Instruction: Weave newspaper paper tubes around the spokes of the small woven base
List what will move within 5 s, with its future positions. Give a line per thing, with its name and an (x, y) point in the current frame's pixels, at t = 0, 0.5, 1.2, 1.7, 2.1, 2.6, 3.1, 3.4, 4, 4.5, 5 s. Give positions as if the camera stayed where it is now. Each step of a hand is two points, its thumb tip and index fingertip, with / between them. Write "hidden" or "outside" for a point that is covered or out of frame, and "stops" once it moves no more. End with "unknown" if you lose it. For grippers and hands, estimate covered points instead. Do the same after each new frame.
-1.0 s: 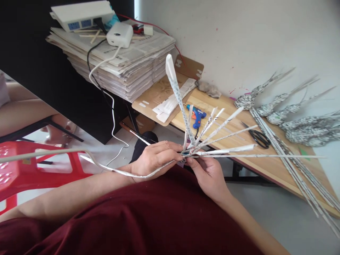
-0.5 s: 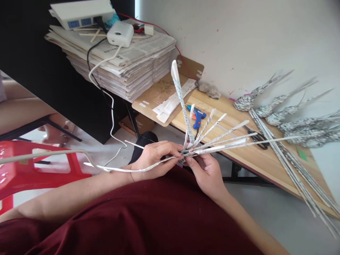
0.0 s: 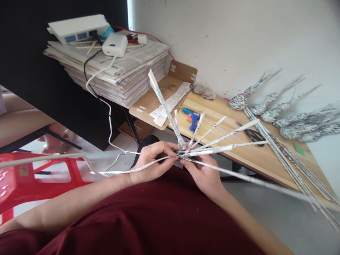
small woven newspaper basket with spokes: (181, 154) (186, 151) (209, 141) (219, 143) (200, 142) (194, 142) (191, 144) (188, 148) (191, 146) (188, 146) (187, 144)
right hand: (181, 160)/(182, 150) (184, 156)/(185, 145) (212, 145)/(214, 139) (220, 149)/(220, 141) (206, 153)/(204, 142) (202, 151)/(200, 141) (192, 146)/(188, 138) (187, 147)/(184, 142) (196, 149)/(193, 136) (191, 151)/(190, 139) (190, 150)/(189, 139)

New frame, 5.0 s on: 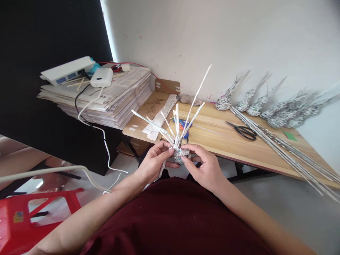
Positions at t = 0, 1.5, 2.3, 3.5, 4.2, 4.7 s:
small woven newspaper basket with spokes: (180, 154) (184, 159) (187, 159) (186, 151) (202, 115) (201, 103)
left hand: (177, 150)/(172, 150) (181, 150)/(180, 152) (185, 158)/(191, 157) (191, 152)/(195, 145) (214, 109)/(209, 111) (211, 97)/(206, 101)
right hand: (184, 159)/(181, 148) (184, 155)/(187, 152) (188, 155)/(189, 151) (191, 151)/(189, 143) (210, 109)/(211, 113) (214, 96)/(209, 102)

